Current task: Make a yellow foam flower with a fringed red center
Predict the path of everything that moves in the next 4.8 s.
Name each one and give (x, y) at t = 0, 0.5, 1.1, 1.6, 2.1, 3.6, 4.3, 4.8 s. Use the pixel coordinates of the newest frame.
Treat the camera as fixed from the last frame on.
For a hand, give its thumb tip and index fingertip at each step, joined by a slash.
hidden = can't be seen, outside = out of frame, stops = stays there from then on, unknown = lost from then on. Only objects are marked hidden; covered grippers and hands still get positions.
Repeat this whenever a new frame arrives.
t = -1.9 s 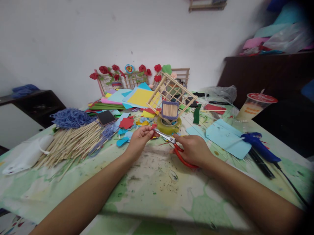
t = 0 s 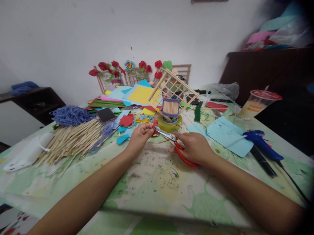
red and yellow handled scissors: (174, 140) (174, 140) (174, 140) (174, 140) (174, 141) (174, 147) (174, 150) (190, 134)
small red foam strip: (155, 124) (155, 125) (154, 127) (155, 127) (155, 129) (151, 129) (149, 131) (153, 139)
left hand: (155, 129)/(154, 128) (155, 129)/(154, 128) (155, 128)/(154, 128) (156, 129)/(156, 129) (155, 129)/(155, 129) (151, 129)/(152, 132) (149, 129)/(150, 133) (154, 134)/(156, 139)
right hand: (172, 148)/(174, 135) (173, 147)/(173, 135) (172, 148)/(173, 134) (172, 148)/(173, 135) (174, 147)/(174, 137) (174, 154)/(174, 142) (179, 153)/(171, 144) (194, 137)/(188, 129)

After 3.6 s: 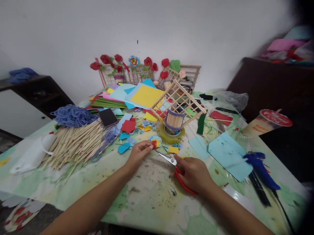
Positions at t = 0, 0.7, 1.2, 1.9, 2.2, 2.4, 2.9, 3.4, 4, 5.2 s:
red and yellow handled scissors: (175, 164) (174, 169) (192, 151) stops
small red foam strip: (154, 144) (151, 143) (155, 154) (159, 148) (155, 145) (156, 145) (163, 157) (167, 161) (171, 163) (171, 162)
thin green stem wire: hidden (168, 169) (168, 169) (169, 151) (166, 149) (160, 146) (156, 157) (162, 160) (168, 154) (169, 155)
left hand: (153, 145)/(154, 147) (151, 143)/(152, 146) (156, 150)/(157, 154) (157, 150)/(158, 150) (157, 145)/(155, 147) (157, 146)/(156, 146) (164, 158)/(163, 159) (165, 159)/(166, 161) (166, 160)/(168, 156) (167, 163)/(170, 160)
right hand: (174, 172)/(174, 158) (179, 173)/(171, 161) (195, 156)/(190, 145) (174, 159)/(172, 160) (178, 157)/(177, 160) (169, 157)/(170, 163) (171, 161)/(169, 149) (173, 160)/(167, 160) (170, 163)/(171, 166) (171, 162)/(172, 166)

